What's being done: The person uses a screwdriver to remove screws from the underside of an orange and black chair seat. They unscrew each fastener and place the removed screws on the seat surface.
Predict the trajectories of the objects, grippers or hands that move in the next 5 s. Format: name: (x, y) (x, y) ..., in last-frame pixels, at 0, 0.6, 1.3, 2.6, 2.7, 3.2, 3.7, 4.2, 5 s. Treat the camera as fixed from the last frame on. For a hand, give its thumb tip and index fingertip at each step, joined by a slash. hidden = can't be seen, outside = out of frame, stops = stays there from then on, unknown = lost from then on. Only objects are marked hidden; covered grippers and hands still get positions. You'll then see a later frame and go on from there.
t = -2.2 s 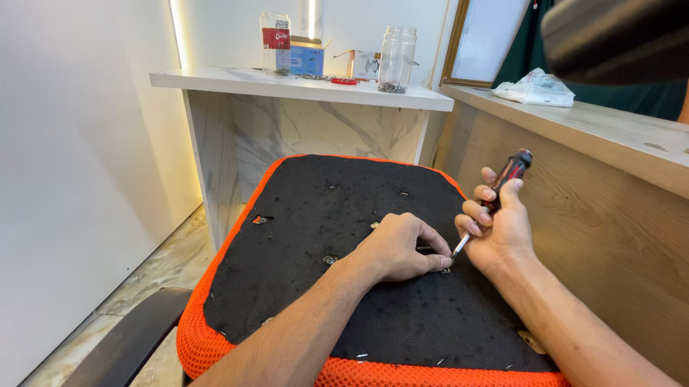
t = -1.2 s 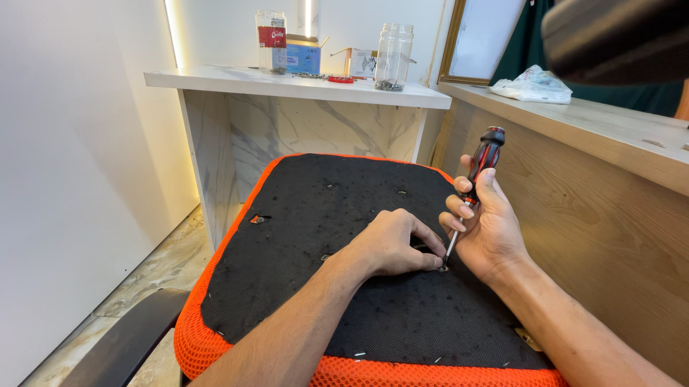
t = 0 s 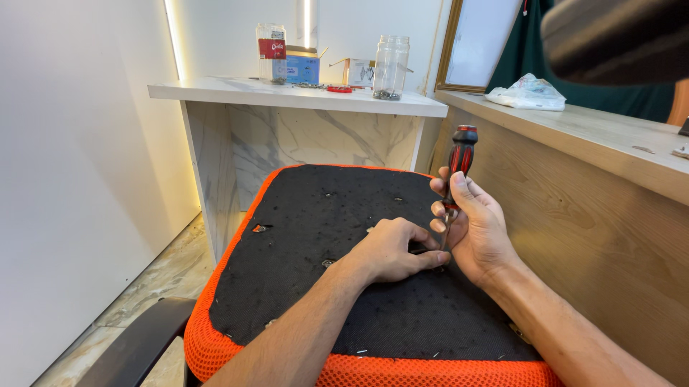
red and black screwdriver: (454, 185) (461, 187) (455, 191) (460, 193) stops
left hand: (444, 264)/(433, 257) (445, 262)/(436, 258) (416, 256)/(428, 244) (426, 260)/(429, 248) (426, 261)/(428, 249) (428, 266)/(428, 257) (429, 262)/(426, 254) (427, 261)/(427, 254) (425, 258)/(427, 249)
right hand: (462, 176)/(443, 173) (472, 167)/(450, 173) (480, 172)/(441, 179) (482, 173)/(444, 173) (477, 173)/(452, 177) (478, 168)/(451, 175) (491, 170)/(449, 174) (486, 172)/(444, 175) (493, 166)/(442, 168)

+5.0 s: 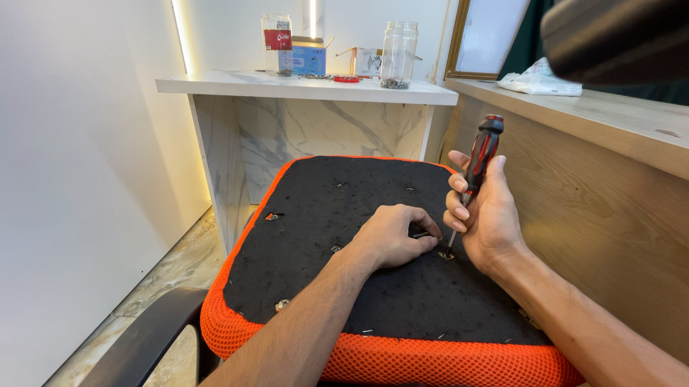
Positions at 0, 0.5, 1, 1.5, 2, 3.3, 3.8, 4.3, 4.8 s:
left hand: (433, 244)/(436, 236) (431, 245)/(423, 217) (424, 241)/(405, 213) (421, 241)/(406, 221) (419, 241)/(406, 223) (415, 244)/(406, 225) stops
right hand: (505, 150)/(451, 154) (491, 157)/(455, 160) (489, 157)/(462, 160) (483, 159)/(464, 164) (483, 158)/(464, 165) (491, 160)/(470, 164) (481, 157)/(469, 169) (507, 154)/(461, 163) (501, 158)/(455, 163)

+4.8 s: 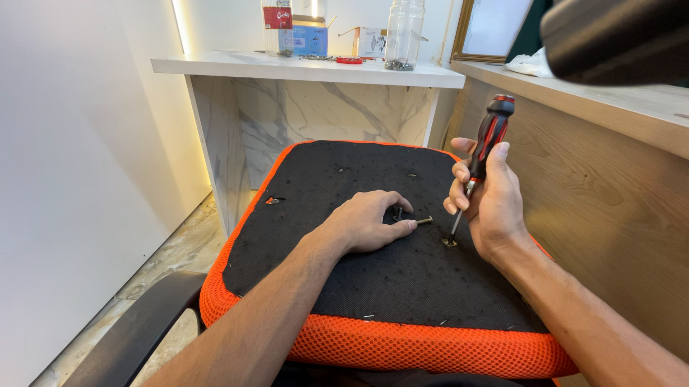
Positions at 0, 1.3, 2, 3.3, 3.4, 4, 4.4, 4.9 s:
red and black screwdriver: (479, 164) (481, 166) (478, 164) (480, 166) (479, 165) (468, 163) stops
right hand: (506, 141)/(459, 148) (502, 144)/(463, 148) (482, 142)/(464, 148) (491, 142)/(465, 148) (505, 142)/(464, 145) (476, 146)/(462, 148) (485, 143)/(453, 147) (478, 141)/(457, 150)

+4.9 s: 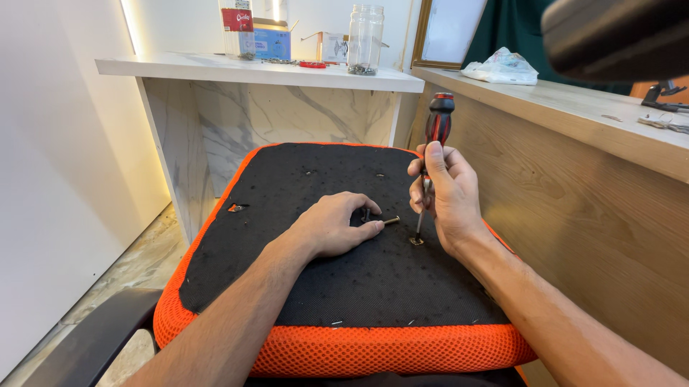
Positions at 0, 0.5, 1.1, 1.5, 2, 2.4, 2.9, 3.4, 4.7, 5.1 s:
red and black screwdriver: (431, 162) (434, 162) (446, 166) (447, 166) (447, 167) (437, 165) (437, 165) (447, 164) (442, 165) (441, 164)
left hand: (380, 228)/(374, 214) (380, 228)/(374, 214) (379, 229)/(373, 214) (380, 229)/(374, 215) (380, 228)/(374, 213) (381, 229)/(374, 214) (380, 228)/(373, 213) (380, 227)/(374, 213) (358, 245)/(326, 212) (359, 244)/(328, 212)
right hand: (439, 142)/(420, 152) (441, 143)/(424, 151) (472, 140)/(427, 146) (453, 138)/(435, 151) (455, 141)/(438, 149) (443, 142)/(432, 151) (443, 144)/(428, 150) (452, 141)/(430, 148) (454, 146)/(432, 152) (447, 150)/(429, 153)

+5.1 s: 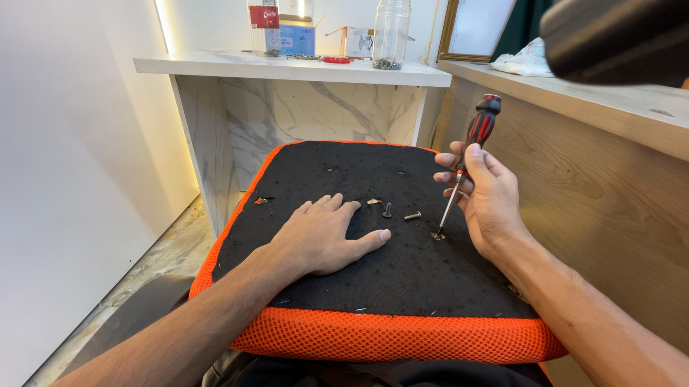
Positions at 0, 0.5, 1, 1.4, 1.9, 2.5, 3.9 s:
right hand: (475, 145)/(455, 148) (482, 142)/(461, 148) (470, 144)/(465, 151) (465, 147)/(455, 147) (457, 172)/(449, 146) (503, 143)/(457, 147) (503, 138)/(464, 144)

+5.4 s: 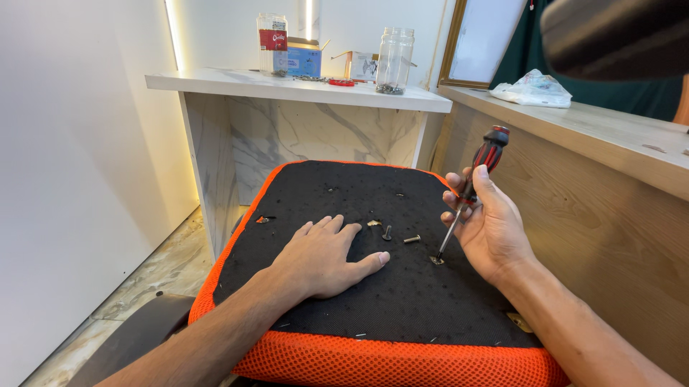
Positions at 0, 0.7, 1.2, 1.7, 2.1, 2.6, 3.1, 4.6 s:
red and black screwdriver: (472, 188) (478, 194) (476, 192) (466, 193) (467, 191) (466, 190) (460, 190) (452, 183)
right hand: (487, 168)/(466, 173) (503, 176)/(462, 175) (500, 170)/(465, 167) (485, 173)/(458, 170) (492, 172)/(454, 172) (491, 172)/(451, 172) (478, 173)/(449, 172) (468, 162)/(444, 165)

